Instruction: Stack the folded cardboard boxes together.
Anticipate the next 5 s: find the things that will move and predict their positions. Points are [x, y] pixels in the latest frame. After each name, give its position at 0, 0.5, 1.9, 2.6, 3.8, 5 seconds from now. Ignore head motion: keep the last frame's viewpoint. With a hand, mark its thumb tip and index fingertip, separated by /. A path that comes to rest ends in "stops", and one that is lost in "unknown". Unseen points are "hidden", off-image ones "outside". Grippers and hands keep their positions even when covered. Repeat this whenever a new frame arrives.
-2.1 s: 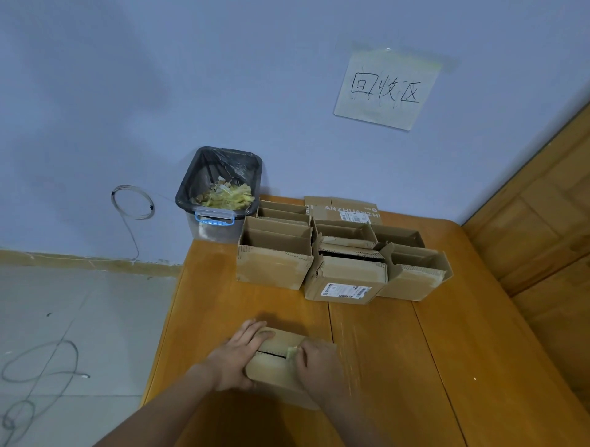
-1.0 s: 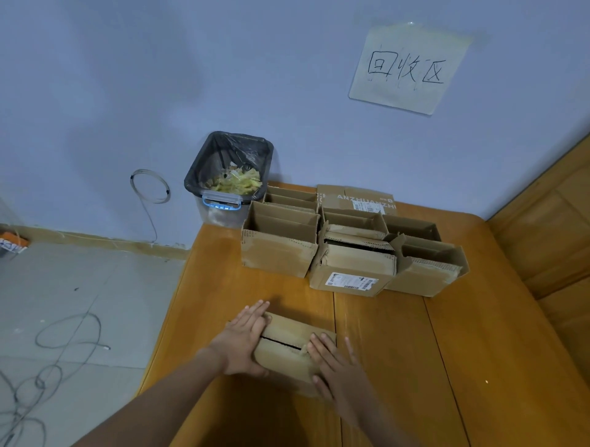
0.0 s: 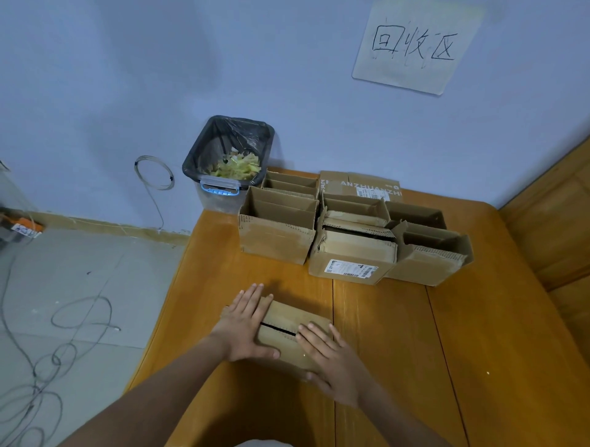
small plain cardboard box: [287, 337] [290, 340] [261, 321] [244, 310] [259, 280] [248, 264]
strip of yellowish packing tape: hidden hidden [289, 287] [283, 297] [323, 247] [245, 156]
left hand: [281, 356]/[270, 291] [281, 356]/[270, 291] [284, 320]/[279, 266] [249, 307]/[246, 261] [291, 300]/[300, 253] [270, 274]/[275, 238]
right hand: [304, 371]/[299, 333] [334, 392]/[327, 350] [287, 307]/[298, 266] [283, 329]/[288, 296] [328, 275]/[317, 257] [245, 160]/[245, 151]

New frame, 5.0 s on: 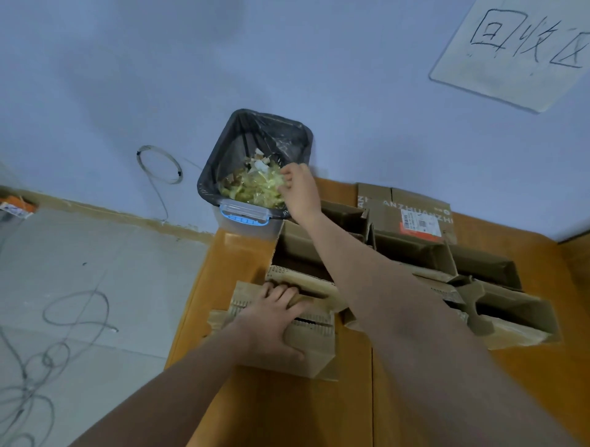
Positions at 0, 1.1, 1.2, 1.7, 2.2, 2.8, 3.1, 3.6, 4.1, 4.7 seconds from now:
small plain cardboard box: [279, 332] [282, 321] [282, 321] [277, 344] [296, 391] [300, 391] [302, 397] [301, 408] [302, 411] [300, 389]
left hand: [308, 353]/[313, 295] [311, 338]/[315, 285] [311, 338]/[317, 287] [305, 380]/[307, 314] [335, 424]/[332, 344] [292, 360]/[290, 353] [306, 380]/[286, 356] [313, 438]/[289, 350] [318, 435]/[305, 354] [308, 435]/[299, 338]
right hand: [281, 186]/[281, 173] [258, 184]/[253, 186] [261, 182]/[257, 186] [297, 259]/[294, 243] [318, 335]/[317, 306] [321, 371]/[322, 335] [319, 386]/[319, 342] [315, 423]/[317, 373] [322, 395]/[329, 353] [306, 381]/[316, 329]

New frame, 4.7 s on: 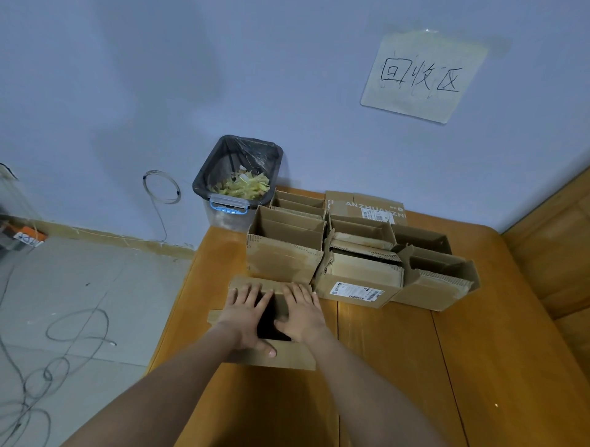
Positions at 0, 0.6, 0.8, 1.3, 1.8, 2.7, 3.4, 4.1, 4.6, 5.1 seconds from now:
small plain cardboard box: [271, 323] [274, 322] [278, 321] [274, 324] [277, 322] [280, 331] [280, 331] [272, 342] [271, 317] [279, 334]
left hand: [276, 352]/[270, 286] [263, 328]/[266, 295] [258, 317]/[262, 285] [221, 317]/[216, 290] [263, 297]/[249, 258] [272, 377]/[284, 308] [274, 341]/[277, 293] [276, 322]/[277, 277] [256, 334]/[249, 300] [266, 341]/[259, 319]
right hand: [276, 318]/[284, 281] [296, 323]/[293, 286] [312, 313]/[312, 280] [333, 320]/[338, 291] [314, 302]/[330, 269] [286, 352]/[298, 294] [295, 345]/[296, 290] [302, 326]/[308, 281] [290, 344]/[296, 307] [299, 347]/[304, 329]

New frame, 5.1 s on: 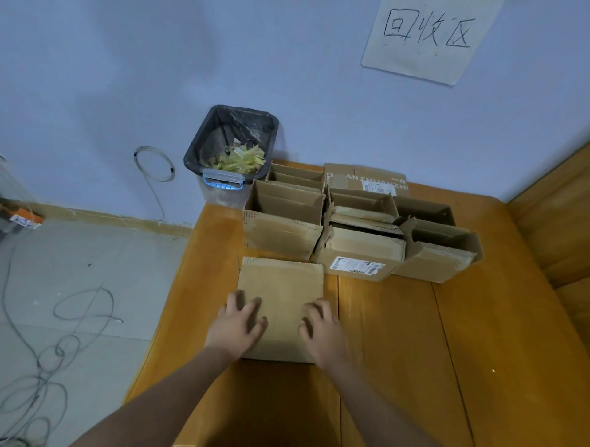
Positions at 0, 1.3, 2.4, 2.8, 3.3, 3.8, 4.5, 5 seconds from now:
small plain cardboard box: [279, 310] [293, 329] [304, 335] [335, 328] [344, 321] [325, 304] [420, 215] [437, 185]
left hand: [266, 317]/[259, 295] [276, 339]/[276, 311] [274, 324]/[263, 311] [306, 312]/[291, 298] [313, 306]/[293, 284] [293, 281]/[289, 253] [362, 186]/[362, 178] [400, 164]/[394, 153]
right hand: [299, 321]/[304, 303] [308, 340]/[322, 306] [321, 341]/[326, 310] [365, 318]/[360, 301] [380, 298]/[374, 284] [364, 275]/[353, 256] [471, 202]/[468, 187] [477, 189]/[471, 185]

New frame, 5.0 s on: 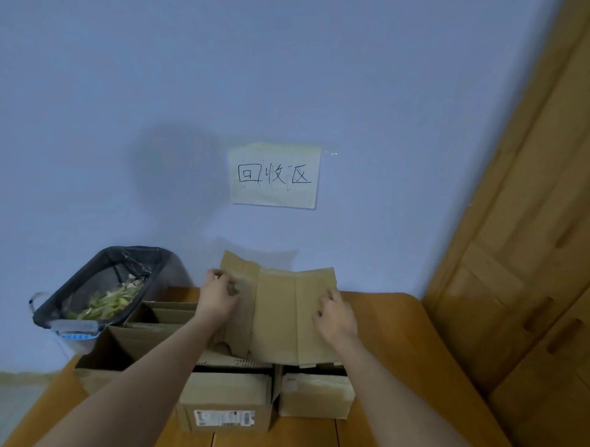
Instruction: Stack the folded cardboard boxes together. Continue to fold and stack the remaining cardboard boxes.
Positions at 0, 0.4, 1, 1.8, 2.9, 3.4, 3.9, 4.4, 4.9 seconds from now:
small plain cardboard box: [276, 312] [276, 276] [269, 300] [272, 308] [271, 299] stops
cardboard box with worn flaps: [315, 389] [315, 389] [315, 389] [315, 389] [317, 379] [320, 383] [321, 389] [358, 350] [283, 295]
left hand: [236, 294]/[234, 283] [251, 278]/[246, 261] [246, 302]/[244, 284] [244, 307]/[248, 300] [310, 387]/[306, 329] [310, 386]/[314, 346] [316, 398]/[323, 349] [356, 369]/[355, 318] [275, 318]/[276, 263]
right hand: [320, 309]/[320, 303] [306, 270]/[310, 261] [293, 296]/[295, 289] [300, 302]/[302, 303] [327, 378]/[339, 330] [335, 399]/[338, 349] [335, 405]/[340, 352] [369, 375]/[371, 324] [284, 327]/[298, 273]

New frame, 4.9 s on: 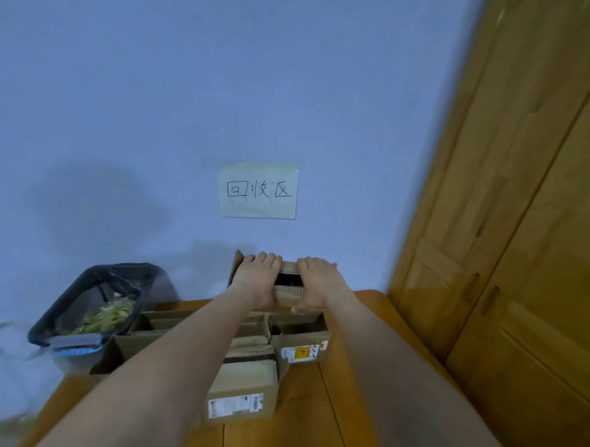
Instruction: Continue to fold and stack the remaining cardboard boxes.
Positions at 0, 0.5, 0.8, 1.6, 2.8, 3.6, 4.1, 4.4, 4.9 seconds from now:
cardboard box with worn flaps: [286, 284] [209, 302] [175, 321] [116, 416] outside outside outside outside outside
left hand: [285, 299]/[281, 257] [185, 325]/[188, 276] [139, 358]/[143, 297] outside/[75, 394] outside outside outside [77, 444]/[105, 387] outside
right hand: [292, 307]/[298, 264] [200, 334]/[215, 276] [159, 360]/[175, 294] outside/[114, 372] outside outside outside/[85, 440] outside/[129, 381] outside

